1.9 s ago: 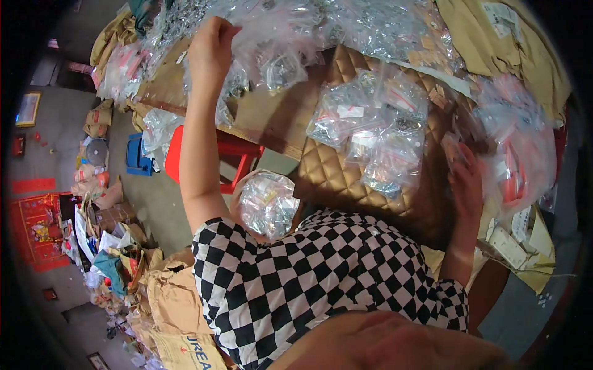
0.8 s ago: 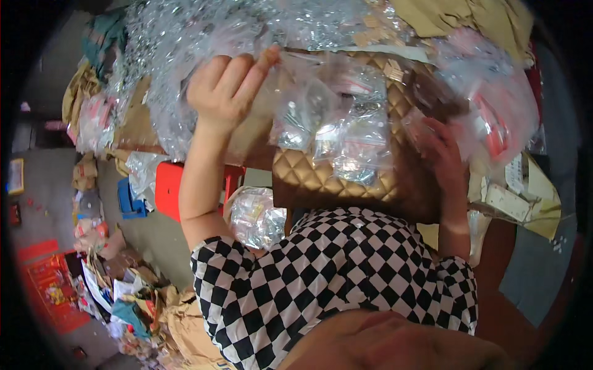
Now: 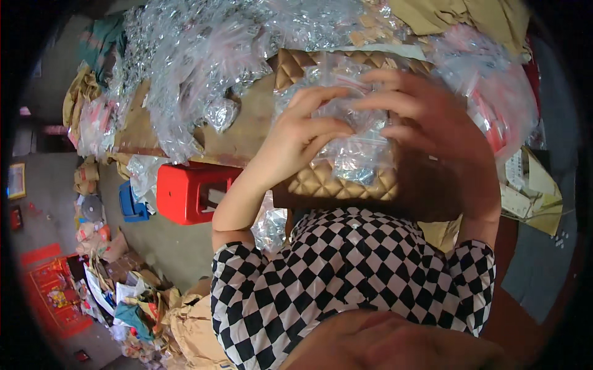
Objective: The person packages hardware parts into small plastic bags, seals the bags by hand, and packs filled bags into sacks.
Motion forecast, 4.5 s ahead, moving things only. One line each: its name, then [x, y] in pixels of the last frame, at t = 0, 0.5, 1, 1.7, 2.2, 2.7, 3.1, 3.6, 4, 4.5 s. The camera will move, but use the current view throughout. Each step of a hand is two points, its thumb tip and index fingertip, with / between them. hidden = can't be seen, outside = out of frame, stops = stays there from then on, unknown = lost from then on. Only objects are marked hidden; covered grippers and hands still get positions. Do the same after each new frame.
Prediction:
clear zip bag of hardware: [350, 125] [357, 131] [357, 130] [341, 134] stops
clear zip bag of hardware: hidden hidden hidden hidden hidden hidden hidden hidden [245, 53] [256, 46]
small clear packet of metal parts: hidden hidden hidden hidden [299, 37] [356, 64] [368, 92] [396, 115] [423, 110] [423, 106]
small packet of wooden dowels: [392, 68] [392, 68] [392, 68] [392, 68] [407, 61] [423, 96] [434, 147] [401, 117] [426, 105] [427, 101]
left hand: [341, 136]/[350, 129] [342, 139]/[348, 122] [355, 115]/[354, 98] [311, 134]/[315, 122] [289, 33]/[284, 32] [335, 46]/[339, 40] [354, 79]/[359, 74] [383, 106]/[390, 101] [218, 43]/[210, 30] [229, 3]/outside
right hand: [386, 125]/[373, 107] [374, 121]/[375, 115] [374, 104]/[375, 96] [399, 108]/[397, 97] [410, 57]/[414, 54] [428, 96]/[432, 90] [435, 155]/[441, 140] [403, 126]/[402, 108] [429, 110]/[434, 111] [430, 104]/[431, 102]

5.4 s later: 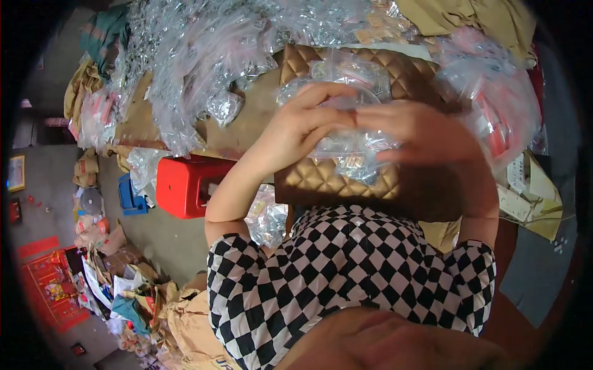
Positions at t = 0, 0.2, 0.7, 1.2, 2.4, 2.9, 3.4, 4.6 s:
small clear packet of metal parts: hidden hidden hidden hidden [319, 37] [348, 42] [430, 115] [407, 105]
small packet of wooden dowels: hidden hidden hidden hidden [394, 22] [438, 102] [463, 153] [411, 102]
left hand: [335, 128]/[349, 126] [330, 127]/[343, 125] [329, 112]/[321, 93] [331, 106]/[329, 96] [308, 34]/[304, 33] [339, 37]/[340, 26] [425, 111]/[431, 107] [291, 57]/[282, 44]
right hand: [379, 150]/[360, 120] [366, 147]/[358, 131] [370, 110]/[375, 100] [374, 110]/[381, 99] [398, 23]/[395, 19] [441, 114]/[435, 97] [471, 171]/[470, 152] [419, 104]/[418, 94]

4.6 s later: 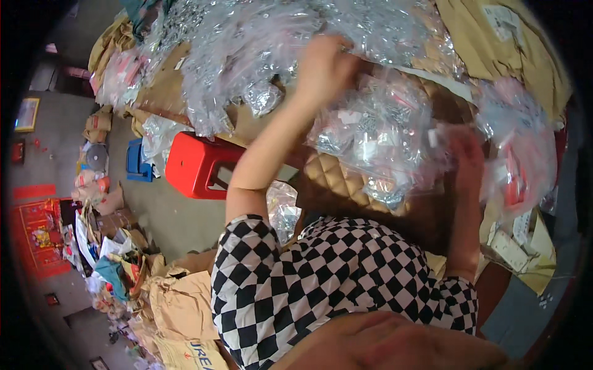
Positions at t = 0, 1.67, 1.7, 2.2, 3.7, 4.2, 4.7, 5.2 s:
clear zip bag of hardware: [264, 97] [400, 144] [398, 147] [399, 149] [408, 141] [381, 159] stops
small clear packet of metal parts: hidden hidden hidden hidden hidden [369, 49] [378, 38] [428, 96]
small packet of wooden dowels: hidden hidden hidden hidden hidden [436, 62] [447, 57] [439, 97]
left hand: [348, 65]/[344, 50] [390, 147]/[400, 144] [391, 149]/[404, 145] [382, 145]/[388, 131] [386, 130]/[391, 121] [367, 47]/[354, 42] [372, 27]/[372, 22] [424, 84]/[431, 71]
right hand: [454, 143]/[455, 133] [443, 161]/[438, 121] [433, 166]/[423, 132] [434, 139]/[432, 132] [454, 138]/[464, 125] [439, 75]/[438, 62] [454, 58]/[452, 60] [464, 97]/[455, 87]

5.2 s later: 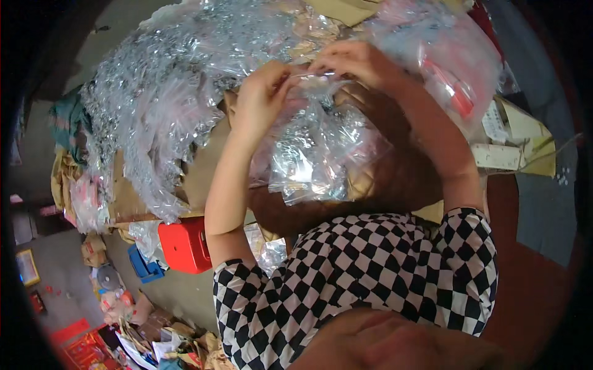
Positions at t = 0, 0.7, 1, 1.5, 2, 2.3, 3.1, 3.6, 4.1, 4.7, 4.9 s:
clear zip bag of hardware: hidden hidden hidden hidden hidden hidden hidden [182, 110] [264, 132] [269, 147] [294, 153]
small clear packet of metal parts: [306, 83] [290, 114] [308, 115] [304, 99] [271, 104] [268, 105] [289, 100] [378, 90] [360, 77] [255, 125] hidden
small packet of wooden dowels: [317, 76] [287, 114] [304, 116] [313, 107] [289, 99] [286, 100] [303, 97] [384, 92] [367, 79] hidden hidden
left hand: [294, 76]/[293, 59] [267, 112]/[270, 105] [286, 114]/[290, 108] [293, 104]/[296, 104] [260, 109]/[260, 105] [253, 109]/[262, 103] [274, 114]/[268, 105] [151, 122]/[147, 109] [227, 116]/[228, 112] [279, 172]/[283, 166] [294, 168]/[300, 160]
right hand: [340, 57]/[329, 54] [431, 122]/[428, 110] [438, 122]/[440, 117] [321, 102]/[337, 95] [297, 89]/[292, 75] [287, 98]/[281, 77] [306, 102]/[303, 94] [393, 86]/[395, 73] [376, 70]/[377, 60] [282, 130]/[270, 113] [317, 141]/[295, 131]

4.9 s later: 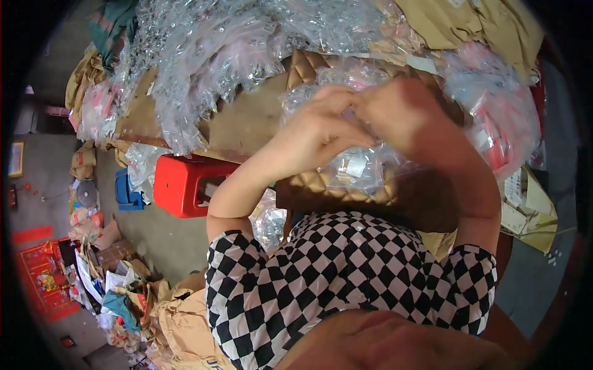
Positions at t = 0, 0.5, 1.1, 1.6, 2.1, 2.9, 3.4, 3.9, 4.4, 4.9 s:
small clear packet of metal parts: hidden hidden hidden hidden hidden [327, 38] [340, 53] [310, 85] [389, 107] [381, 106]
small packet of wooden dowels: hidden hidden hidden hidden hidden [417, 56] [434, 79] [469, 131] [459, 136] [389, 108]
left hand: [354, 142]/[364, 137] [345, 137]/[355, 132] [340, 140]/[333, 120] [356, 113]/[356, 99] [323, 96]/[323, 87] [319, 28]/[314, 27] [336, 64]/[333, 62] [299, 78]/[300, 71] [385, 125]/[385, 119] [357, 91]/[354, 69]
right hand: [380, 128]/[363, 111] [376, 136]/[372, 126] [383, 109]/[389, 107] [386, 108]/[388, 102] [404, 100]/[414, 97] [420, 56]/[418, 55] [436, 85]/[432, 76] [470, 122]/[466, 117] [455, 137]/[461, 133] [395, 119]/[391, 102]

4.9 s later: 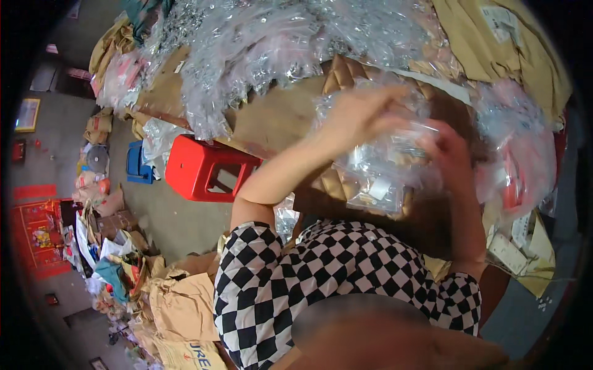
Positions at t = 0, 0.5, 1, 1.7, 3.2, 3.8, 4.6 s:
clear zip bag of hardware: hidden [298, 40] [407, 117] [409, 142] [402, 151] [397, 145] [407, 151]
small clear packet of metal parts: [415, 129] [472, 162] [470, 139] hidden hidden hidden hidden
small packet of wooden dowels: [422, 132] [472, 167] [471, 144] hidden hidden hidden hidden
left hand: [395, 111]/[396, 88] [281, 7]/[285, 4] [385, 76]/[386, 72] [398, 158]/[411, 157] [417, 135]/[424, 116] [392, 138]/[394, 117] [423, 136]/[418, 120]
right hand: [425, 144]/[424, 126] [482, 164]/[481, 155] [481, 145]/[482, 134] [431, 160]/[424, 140] [436, 135]/[444, 127] [431, 133]/[434, 121] [437, 134]/[446, 124]

